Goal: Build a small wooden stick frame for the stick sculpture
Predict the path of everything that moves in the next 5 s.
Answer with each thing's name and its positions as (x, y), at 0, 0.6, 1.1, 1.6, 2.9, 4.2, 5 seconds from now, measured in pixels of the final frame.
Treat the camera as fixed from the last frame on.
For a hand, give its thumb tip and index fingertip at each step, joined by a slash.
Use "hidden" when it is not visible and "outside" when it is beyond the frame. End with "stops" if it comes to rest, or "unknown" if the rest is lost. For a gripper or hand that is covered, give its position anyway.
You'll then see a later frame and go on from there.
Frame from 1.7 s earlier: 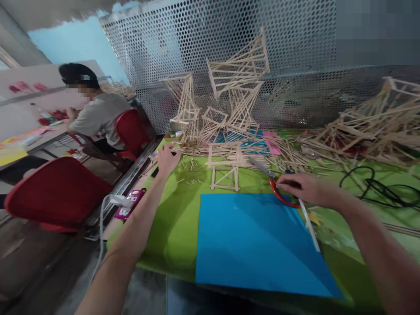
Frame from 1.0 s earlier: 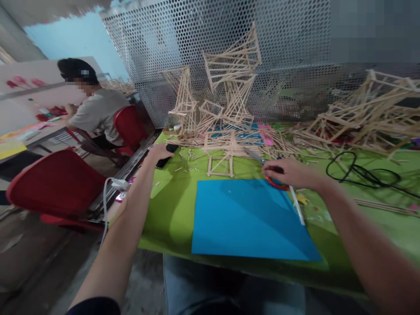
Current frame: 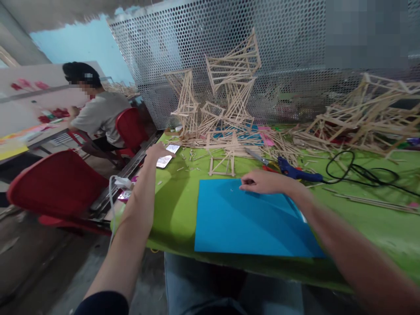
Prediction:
right hand: (240, 190)/(250, 192) (241, 193)/(248, 193) (241, 194)/(249, 193) (241, 194)/(249, 193) (247, 168)/(248, 170) (235, 167)/(237, 173) (236, 167)/(235, 171)

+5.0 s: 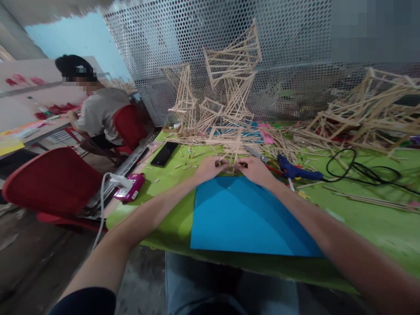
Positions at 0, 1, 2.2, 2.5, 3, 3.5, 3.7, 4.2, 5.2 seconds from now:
small wooden stick frame: (226, 153) (225, 151) (233, 146) (234, 156) (232, 161) (241, 144) (245, 137) (240, 133) (239, 134)
left hand: (229, 166)/(228, 167) (230, 167)/(227, 168) (216, 150)/(220, 149) (221, 152)/(223, 152) (224, 155)/(225, 155) (216, 144)/(222, 146) (212, 143)/(222, 145) (221, 155)/(215, 133) (227, 164)/(208, 129)
right hand: (235, 165)/(234, 169) (235, 164)/(235, 169) (255, 144)/(255, 138) (268, 142)/(265, 124) (261, 151)/(256, 142) (275, 138)/(270, 129) (284, 133)/(277, 126) (271, 141)/(268, 132) (263, 146)/(260, 143)

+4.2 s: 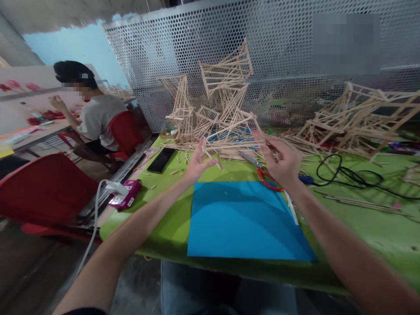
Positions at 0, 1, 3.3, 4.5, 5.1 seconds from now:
small wooden stick frame: (235, 140) (234, 141) (225, 157) (221, 158) (220, 158)
left hand: (217, 161)/(211, 140) (223, 169)/(204, 136) (215, 170)/(212, 165) (207, 172)/(205, 171) (206, 173)/(203, 171)
right hand: (263, 147)/(261, 139) (257, 152)/(254, 149) (229, 170)/(228, 177) (244, 169)/(241, 160) (242, 171)/(238, 161)

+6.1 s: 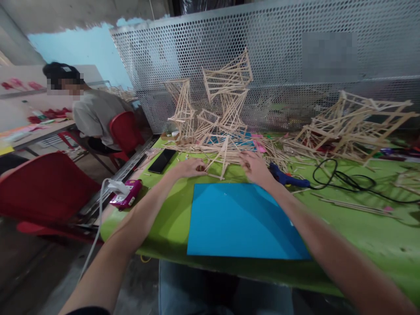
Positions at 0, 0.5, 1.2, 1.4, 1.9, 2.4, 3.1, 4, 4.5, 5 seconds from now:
single wooden stick: hidden (255, 149) (242, 161) (238, 164) (229, 160) (229, 160) (229, 160) (229, 160) (230, 160) (251, 167)
left hand: (208, 174)/(205, 173) (211, 175)/(209, 173) (210, 174)/(208, 175) (211, 175)/(210, 175) (214, 181)/(215, 179) stops
right hand: (242, 162)/(237, 156) (252, 154)/(253, 150) (242, 158)/(245, 157) (239, 160)/(241, 163) (231, 162)/(231, 165) (231, 160)/(229, 164) (232, 160)/(229, 162) (232, 160)/(229, 164) (232, 160)/(230, 163) (251, 154)/(251, 162)

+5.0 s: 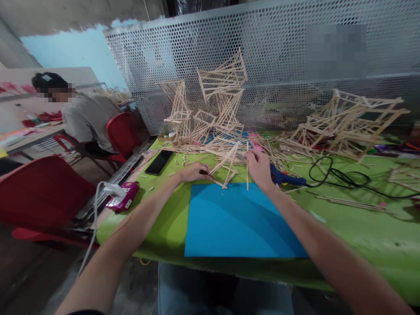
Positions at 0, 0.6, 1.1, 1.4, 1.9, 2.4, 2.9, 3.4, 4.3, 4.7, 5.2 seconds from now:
small wooden stick frame: (224, 162) (224, 164) (225, 164) (225, 164) (225, 165) (220, 164) (217, 169) (219, 175) (215, 175) stops
single wooden stick: (247, 166) (247, 177) stops
left hand: (213, 180)/(213, 179) (213, 179)/(211, 177) (213, 179)/(212, 177) (213, 179)/(212, 177) (218, 176)/(217, 169) (223, 163)/(217, 164) (218, 157)/(215, 156) stops
right hand: (247, 153)/(247, 162) (241, 156)/(240, 146) (235, 158)/(227, 151) (234, 157)/(227, 151) (234, 157)/(226, 151) (228, 158)/(222, 153) (234, 152)/(226, 148) (232, 153)/(225, 150) (231, 156)/(223, 152) stops

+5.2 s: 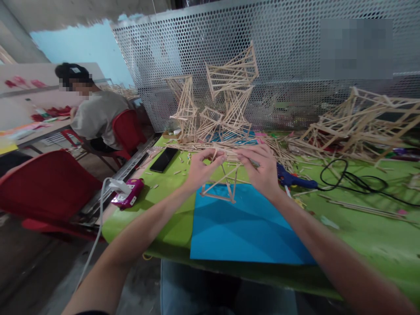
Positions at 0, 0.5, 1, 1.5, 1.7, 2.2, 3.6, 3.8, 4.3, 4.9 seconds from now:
small wooden stick frame: (221, 174) (223, 171) (242, 148) (235, 154) (233, 154) (227, 156) (222, 162) (220, 165) (218, 173) (213, 157)
left hand: (226, 156)/(224, 157) (225, 155)/(223, 155) (209, 148)/(211, 139) (212, 154)/(217, 143) (211, 151)/(216, 145) (200, 142)/(205, 147) (184, 139)/(208, 142) (185, 138)/(209, 142) (186, 136)/(210, 144) (173, 133)/(196, 139)
right hand: (240, 156)/(232, 152) (243, 154)/(237, 150) (275, 140)/(272, 134) (261, 147)/(261, 142) (262, 146)/(258, 144) (253, 157)/(251, 157) (247, 169)/(246, 167) (246, 177)/(246, 174) (244, 185)/(246, 181) (250, 160)/(249, 161)

